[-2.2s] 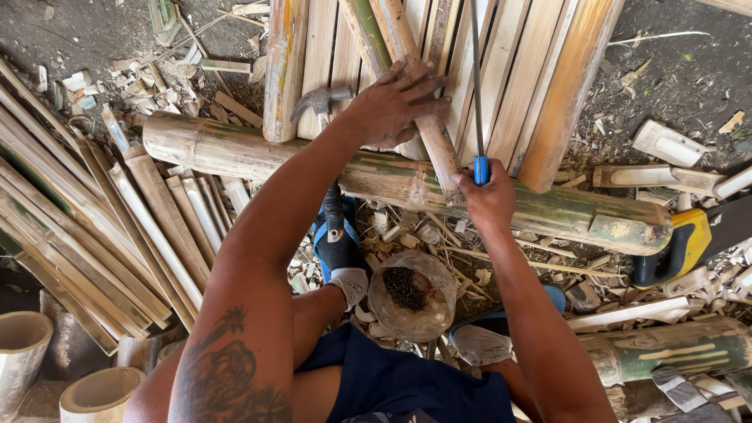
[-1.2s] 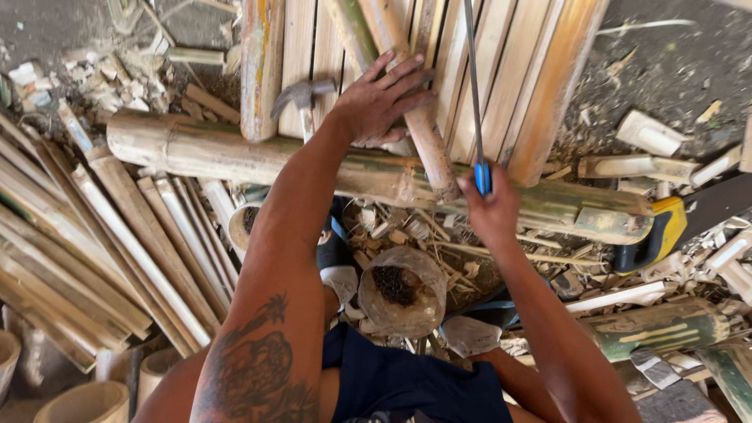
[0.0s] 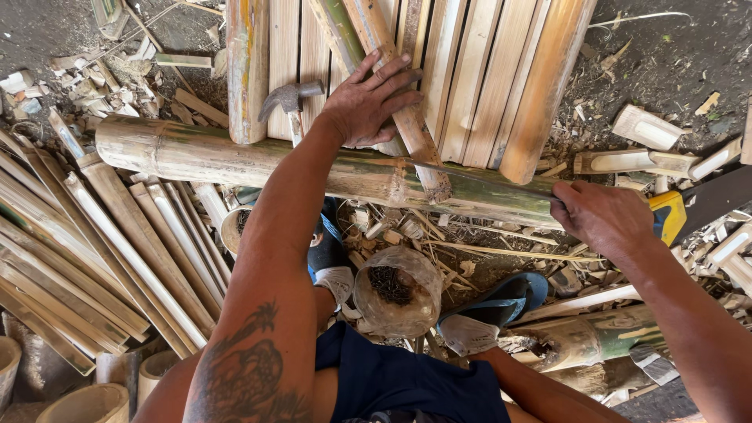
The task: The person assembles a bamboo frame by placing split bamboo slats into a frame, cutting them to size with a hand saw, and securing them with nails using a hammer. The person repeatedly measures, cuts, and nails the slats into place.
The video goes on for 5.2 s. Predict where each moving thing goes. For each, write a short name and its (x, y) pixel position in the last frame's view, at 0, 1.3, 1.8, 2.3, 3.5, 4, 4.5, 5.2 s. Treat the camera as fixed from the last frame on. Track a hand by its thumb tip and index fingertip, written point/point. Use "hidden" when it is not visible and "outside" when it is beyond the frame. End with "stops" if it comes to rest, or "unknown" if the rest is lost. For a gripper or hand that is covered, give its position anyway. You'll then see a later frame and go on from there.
blue-handled machete: (512, 187) (667, 172) (671, 215) (613, 199) (635, 203) (625, 190) (665, 237) (606, 176)
tan split bamboo slat: (387, 65) (432, 105) (540, 267) (532, 277) (540, 281) (534, 287) (542, 272) (370, 39)
left hand: (398, 129)/(418, 93) (463, 155)/(495, 121) (553, 269)/(550, 248) (550, 278)/(548, 252) (549, 286)/(541, 260) (549, 283)/(547, 262) (546, 280)/(541, 259) (406, 116)/(437, 97)
right hand: (553, 207)/(569, 202) (649, 268)/(674, 262) (629, 294)/(652, 287) (597, 265)/(619, 259) (624, 268)/(635, 265) (608, 262)/(628, 261) (641, 271)/(667, 271) (520, 180)/(538, 158)

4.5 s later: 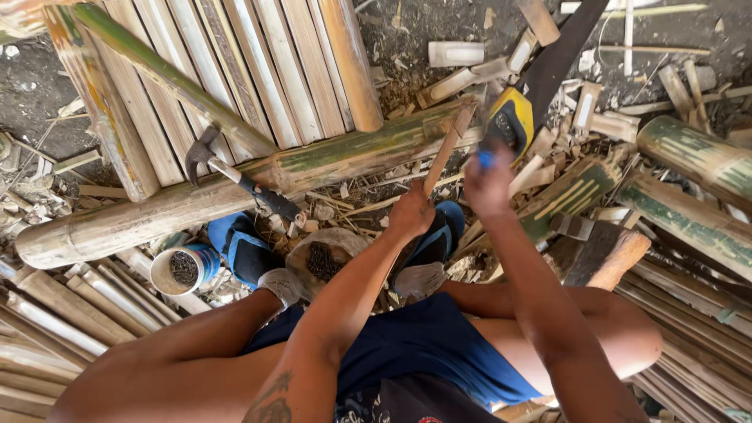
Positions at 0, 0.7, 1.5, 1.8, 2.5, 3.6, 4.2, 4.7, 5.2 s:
blue-handled machete: (485, 127) (442, 109) stops
tan split bamboo slat: (421, 200) (182, 86) (193, 77) (195, 80) (199, 83) (193, 79) (198, 104) stops
claw hammer: (244, 182) (244, 182) (244, 182) (244, 182) (244, 182) (244, 182) (228, 195) (241, 224) (325, 187)
left hand: (430, 206)/(421, 192) (244, 129)/(259, 105) (238, 129)/(235, 92) (238, 129)/(234, 92) (251, 132)/(239, 92) (249, 130)/(237, 93) (155, 213)/(148, 202) (182, 283)/(188, 277) (197, 193)/(193, 183)
right hand: (473, 157)/(489, 147) (356, 136)/(357, 114) (281, 153)/(285, 135) (278, 151)/(282, 134) (282, 150)/(283, 131) (281, 149)/(284, 133) (241, 209)/(234, 180) (254, 232)/(248, 212) (332, 199)/(327, 175)

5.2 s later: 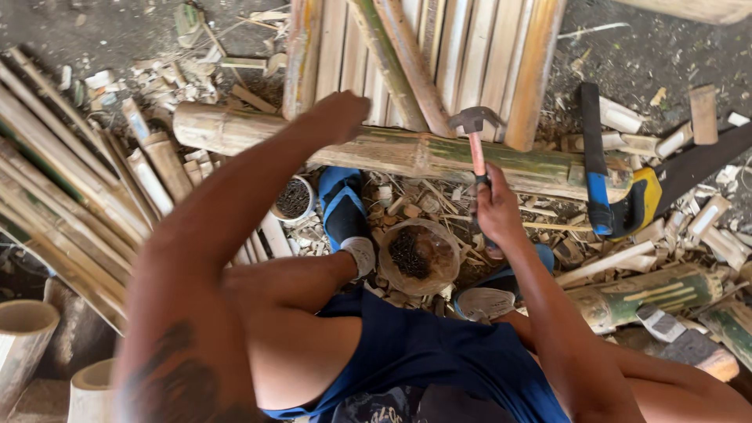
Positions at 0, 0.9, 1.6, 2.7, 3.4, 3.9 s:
claw hammer: (481, 174) (496, 149) (482, 156) (487, 161) (409, 176) (403, 144)
left hand: (360, 128)/(360, 118) (442, 132)/(445, 129) (426, 125)/(448, 90) (428, 120)/(447, 87) (309, 193)/(312, 193) (302, 199)/(304, 192)
right hand: (479, 188)/(481, 164) (489, 170)/(499, 124) (485, 170)/(489, 125) (478, 180)/(486, 142) (411, 193)/(407, 154) (403, 156)/(399, 117)

